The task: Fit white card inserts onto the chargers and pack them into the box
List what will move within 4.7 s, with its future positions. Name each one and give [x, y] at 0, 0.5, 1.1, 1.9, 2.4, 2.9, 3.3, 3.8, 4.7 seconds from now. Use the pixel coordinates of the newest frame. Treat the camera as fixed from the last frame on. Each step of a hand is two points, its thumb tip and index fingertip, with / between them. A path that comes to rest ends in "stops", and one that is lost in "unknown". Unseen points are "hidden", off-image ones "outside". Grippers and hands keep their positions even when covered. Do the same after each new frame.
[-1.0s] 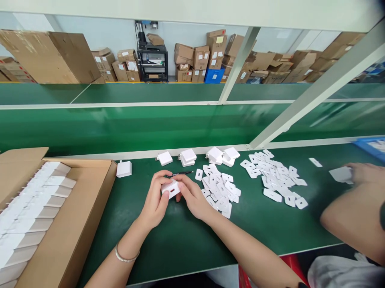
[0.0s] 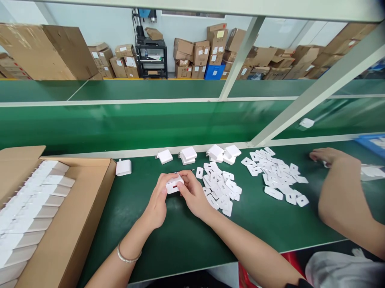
white USB charger: [174, 185] [175, 186] [173, 187] [165, 182] [69, 165] [68, 172] [67, 176] stops
white USB charger: [165, 156] [165, 156] [165, 156] [165, 156] [165, 156] [165, 156] [166, 156] [158, 166] [159, 186]
white slotted card insert: [199, 172] [199, 172] [199, 172] [199, 172] hidden hidden hidden [181, 186] [179, 181]
left hand: [166, 185]/[178, 177] [170, 187]/[180, 179] [169, 188]/[175, 182] [157, 174]/[169, 166] [85, 162]/[71, 156] [73, 166]/[67, 163] [169, 160]/[164, 149] [156, 167]/[159, 156] [150, 180]/[164, 182]
right hand: [177, 183]/[176, 178] [178, 182]/[175, 179] [175, 188]/[175, 180] [172, 193]/[176, 170] [181, 186]/[183, 181] [184, 187]/[182, 183] [180, 190]/[181, 180] [192, 187]/[180, 181] [179, 183]/[180, 179]

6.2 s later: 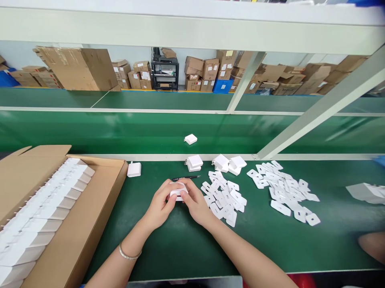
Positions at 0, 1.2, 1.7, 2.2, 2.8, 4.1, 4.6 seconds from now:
white USB charger: [177, 194] [177, 194] [175, 189] [122, 182] [94, 167] hidden hidden
white USB charger: [195, 161] [195, 161] [195, 161] [195, 161] [195, 161] [191, 161] [170, 173]
white USB charger: [194, 168] [194, 168] [194, 168] [194, 168] [194, 168] [190, 168] [176, 171]
left hand: [176, 194]/[184, 189] [174, 194]/[184, 189] [168, 179]/[179, 173] [129, 182]/[113, 173] [100, 167]/[68, 158] [191, 171]/[194, 157] [171, 177]/[175, 164]
right hand: [180, 191]/[177, 186] [182, 192]/[177, 187] [178, 197]/[176, 179] [180, 191]/[179, 178] [176, 197]/[173, 186] [180, 202]/[178, 193] [183, 197]/[182, 197]

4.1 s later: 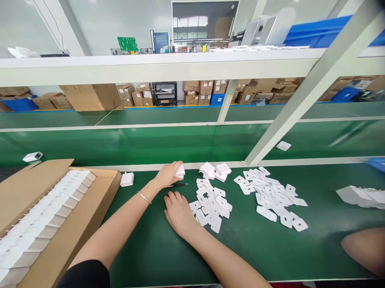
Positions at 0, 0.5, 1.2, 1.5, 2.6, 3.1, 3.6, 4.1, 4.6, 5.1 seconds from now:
white USB charger: [180, 170] [156, 180] [163, 194] [164, 192] [165, 194] [166, 193] [165, 192] [161, 193] [103, 232] outside
white slotted card insert: hidden hidden [175, 184] [176, 182] [165, 196] [167, 195] [165, 196] hidden hidden hidden
white USB charger: [179, 176] [163, 179] stops
left hand: [180, 179]/[182, 166] [157, 184]/[162, 172] [164, 199]/[170, 189] [163, 198]/[169, 188] [160, 194]/[170, 190] [164, 191]/[172, 188] [152, 188]/[166, 182] [151, 182]/[163, 181] [93, 225]/[104, 208] outside
right hand: [167, 209]/[166, 201] [171, 204]/[170, 204] [177, 184]/[173, 177] [177, 184]/[172, 176] [172, 186]/[165, 191] [172, 187]/[167, 189] [168, 192]/[166, 188] [160, 200]/[162, 185] [154, 215]/[152, 196] [176, 210]/[178, 204]

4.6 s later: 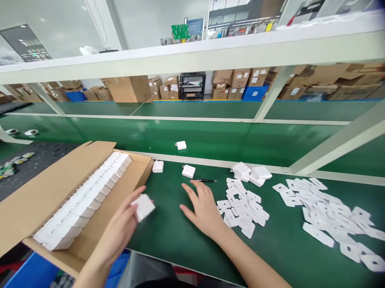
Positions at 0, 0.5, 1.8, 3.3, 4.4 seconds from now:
white USB charger: [143, 207] [66, 243] hidden hidden hidden
white USB charger: [181, 145] [181, 145] [229, 151] [193, 181] [204, 192]
white slotted card insert: [203, 200] [202, 202] [191, 193] [192, 185] hidden
left hand: [137, 200]/[143, 188] [72, 241]/[67, 243] [215, 152]/[214, 150] [189, 187]/[197, 182] [188, 181]/[190, 173]
right hand: [184, 204]/[183, 185] [203, 204]/[206, 199] [193, 196]/[194, 191] [194, 187]/[194, 180] [226, 196]/[215, 190]

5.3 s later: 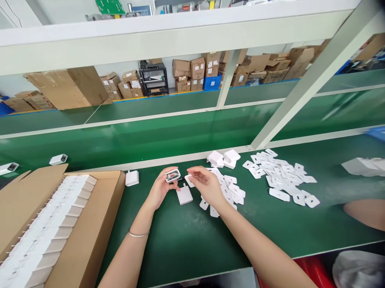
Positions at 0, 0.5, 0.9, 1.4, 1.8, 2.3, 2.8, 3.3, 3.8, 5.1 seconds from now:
white USB charger: [173, 175] [180, 178] [182, 180] [182, 181] [182, 182] [184, 182] [184, 183] [184, 184] [181, 184] [182, 191]
white slotted card insert: [190, 180] [189, 179] [187, 179] [184, 179] [184, 182] [184, 185] [184, 183] [184, 185] hidden hidden
white USB charger: [8, 168] [8, 168] [8, 168] [8, 168] [8, 168] [8, 168] [8, 168] [8, 168] [8, 168] [160, 147]
white USB charger: [215, 158] [215, 158] [215, 158] [215, 158] [215, 158] [215, 158] [215, 158] [215, 158] [215, 158] [190, 169]
left hand: [168, 174]/[177, 169] [181, 182]/[186, 173] [189, 185]/[187, 172] [187, 184]/[187, 173] [184, 183]/[188, 176] [179, 182]/[185, 173] [179, 181]/[187, 176] [181, 183]/[189, 176] [181, 191]/[184, 171] [162, 153]/[160, 146]
right hand: [190, 177]/[187, 172] [193, 174]/[195, 175] [192, 175]/[196, 178] [191, 177]/[194, 180] [190, 173]/[183, 174] [190, 178]/[183, 176] [182, 184]/[180, 176] [188, 179]/[181, 178] [182, 187]/[178, 180] [191, 173]/[192, 167]

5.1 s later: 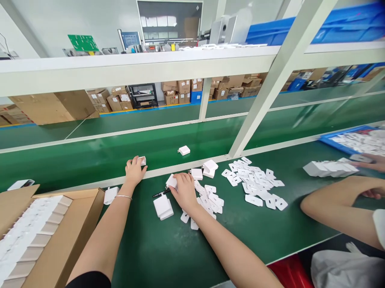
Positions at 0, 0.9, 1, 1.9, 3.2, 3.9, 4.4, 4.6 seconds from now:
white USB charger: [142, 161] [130, 195] [127, 195] [123, 204] [136, 209] [138, 212] [137, 211] [136, 208]
black pen: [159, 194] [166, 198] [164, 204] [164, 204] hidden hidden hidden hidden
left hand: [145, 166]/[144, 159] [134, 192]/[136, 189] [134, 193]/[136, 189] [146, 206]/[145, 195] [149, 211]/[156, 199] [148, 214]/[155, 202] [144, 218]/[156, 198] [147, 213]/[158, 195]
right hand: [172, 185]/[173, 179] [176, 206]/[180, 207] [175, 213]/[180, 211] [185, 193]/[186, 188] [154, 209]/[153, 203] [163, 201]/[153, 200] [154, 209]/[152, 199] [156, 207]/[154, 195]

